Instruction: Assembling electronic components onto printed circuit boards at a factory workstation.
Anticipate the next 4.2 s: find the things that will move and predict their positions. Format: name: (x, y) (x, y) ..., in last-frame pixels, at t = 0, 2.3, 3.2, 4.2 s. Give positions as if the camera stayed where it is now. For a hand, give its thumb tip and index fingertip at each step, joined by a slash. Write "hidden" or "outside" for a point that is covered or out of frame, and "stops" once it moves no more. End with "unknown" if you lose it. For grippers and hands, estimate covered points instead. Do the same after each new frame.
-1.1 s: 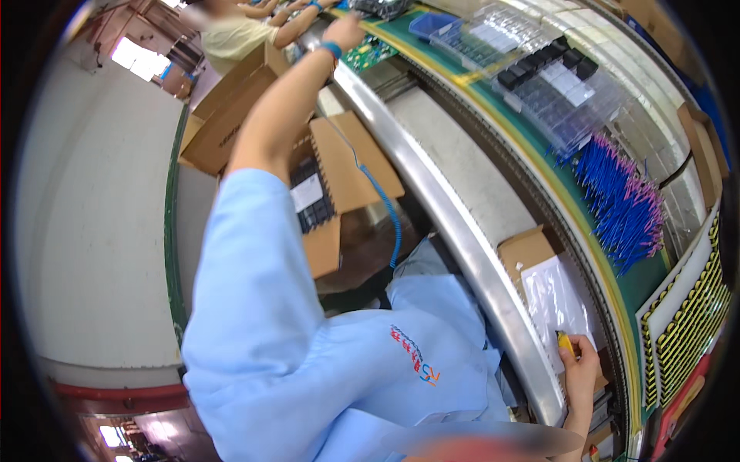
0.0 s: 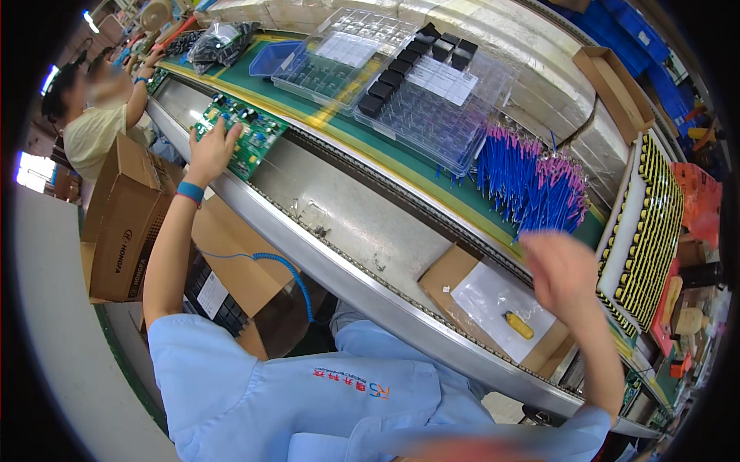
green circuit board panel: (240, 133) (479, 295) stops
black relay: hidden hidden (524, 353) (499, 346)
black relay: hidden (467, 216) (423, 289) (442, 306)
left hand: (236, 127)/(218, 119) (465, 234)/(489, 208) (409, 300)/(447, 285) (405, 284)/(421, 243)
right hand: (531, 257)/(526, 240) (482, 342)/(485, 303) (509, 367)/(524, 338) (501, 360)/(510, 336)

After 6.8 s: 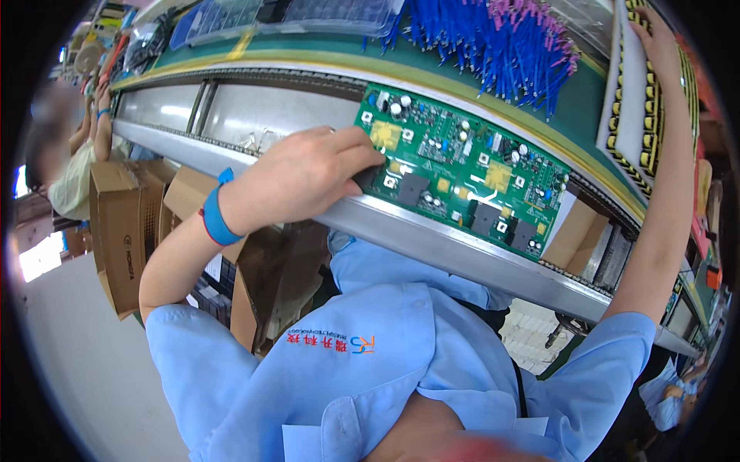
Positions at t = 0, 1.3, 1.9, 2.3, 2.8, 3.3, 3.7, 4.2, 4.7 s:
black relay: (365, 177) (386, 179) stops
yellow and black transformer: hidden (570, 201) (576, 204) (585, 200) (578, 215) (583, 209) (594, 192) (612, 186) (607, 185)
left hand: (344, 192)/(371, 162) (570, 72)/(588, 73) (516, 109)/(520, 114) (514, 113)/(512, 113) (510, 137)/(504, 135) (547, 55)/(554, 64) (572, 50)/(581, 56) (391, 70)/(383, 70) (387, 81)/(380, 83)

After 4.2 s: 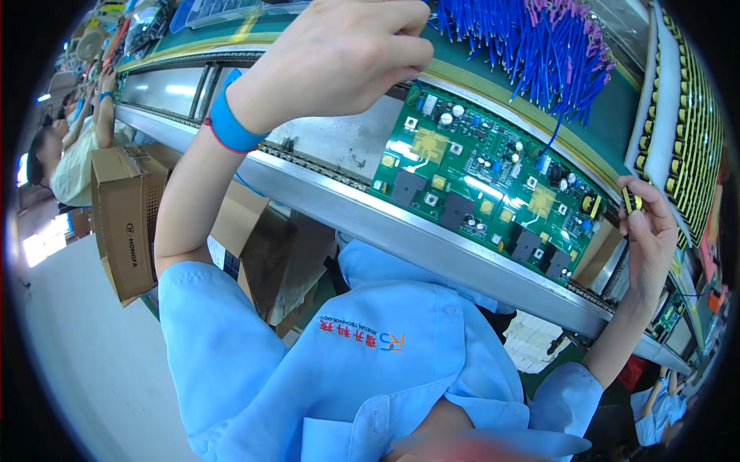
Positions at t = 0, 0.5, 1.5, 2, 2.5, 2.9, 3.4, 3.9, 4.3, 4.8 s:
green circuit board panel: (497, 187) (497, 187) (497, 187) (497, 187) (497, 187) (556, 223) (611, 265) (632, 282) (654, 292) (671, 303)
yellow and black transformer: (631, 202) (627, 200) (581, 179) (537, 151) (536, 150) (536, 150) (536, 150) (536, 150) hidden hidden
left hand: (420, 65)/(412, 65) (415, 76)/(406, 78) (416, 90)/(408, 87) (385, 109)/(397, 85) (392, 135)/(389, 130) (462, 178)/(454, 161) (553, 231)/(549, 204) (583, 257)/(574, 230) (476, 183)/(488, 155) (105, 105)/(110, 96)
right hand: (632, 212)/(629, 182) (621, 204)/(619, 176) (578, 194)/(573, 155) (515, 159)/(498, 103) (650, 392)/(643, 351) unknown

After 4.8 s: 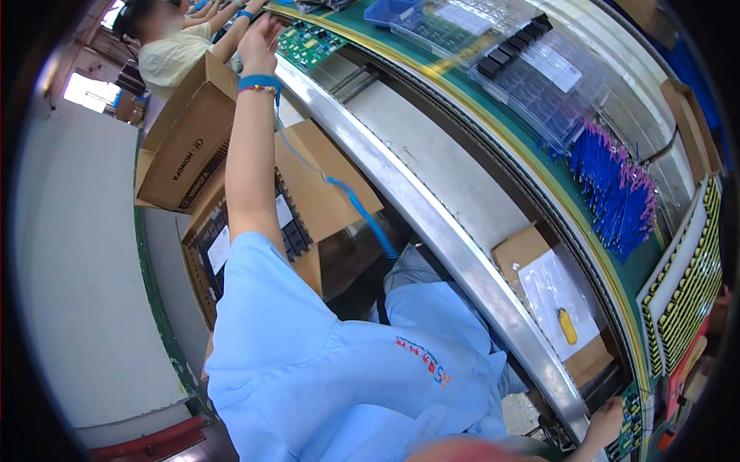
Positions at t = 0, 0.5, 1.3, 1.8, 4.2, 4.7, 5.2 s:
green circuit board panel: (306, 44) (308, 42) (282, 52) (376, 103) (547, 279) stops
left hand: (263, 18)/(271, 15) (276, 53)/(269, 42) (261, 57)/(263, 48) (316, 106)/(329, 80) (595, 250)/(606, 253) (606, 258)/(608, 254) (599, 264)/(607, 264)
right hand: (610, 404)/(610, 402) (626, 394)/(631, 397) (650, 341)/(652, 341) (695, 260)/(703, 252) unknown

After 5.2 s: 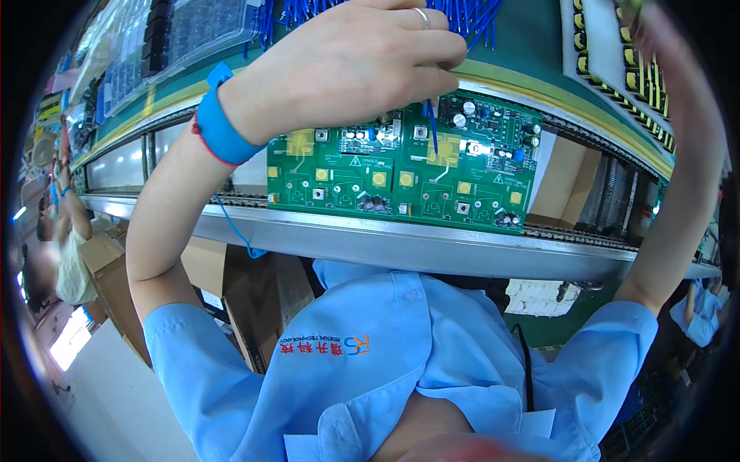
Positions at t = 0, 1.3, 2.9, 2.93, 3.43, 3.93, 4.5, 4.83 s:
blue wire with pink terminal: (431, 118) (426, 73) stops
yellow and black transformer: hidden (547, 135) (363, 106) stops
black relay: hidden hidden hidden hidden hidden hidden (109, 75) (120, 58)
black relay: hidden hidden hidden hidden hidden hidden (112, 96) (128, 88)
left hand: (436, 81)/(450, 69) (269, 82)/(257, 83) (158, 67)/(146, 49) (147, 64)/(135, 47) (137, 56)/(125, 50) (134, 42)/(140, 45) (98, 80)/(117, 46) (105, 73)/(133, 32)

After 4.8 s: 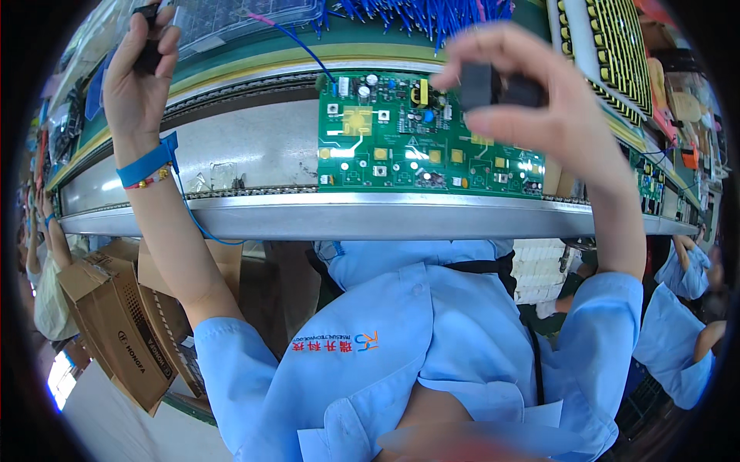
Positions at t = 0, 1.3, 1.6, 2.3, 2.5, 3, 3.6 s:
black relay: (478, 85) (488, 177) stops
black relay: (524, 92) hidden (557, 175) (575, 171) (553, 180) (528, 177) (521, 177)
black relay: (147, 17) (402, 177) (399, 166) (400, 171) (407, 171) stops
black relay: (147, 57) hidden hidden hidden (366, 169) (346, 136) (339, 150)
left hand: (131, 27)/outside (392, 199)/(407, 155) (396, 192)/(408, 147) (397, 193)/(407, 151) (399, 199)/(416, 140) (367, 160)/(366, 93) (334, 179)/(340, 129)
right hand: (475, 122)/(449, 65) (490, 196)/(478, 153) (536, 198)/(539, 165) (588, 177)/(557, 141) (550, 204)/(544, 158) (528, 198)/(525, 154) (536, 194)/(533, 145)

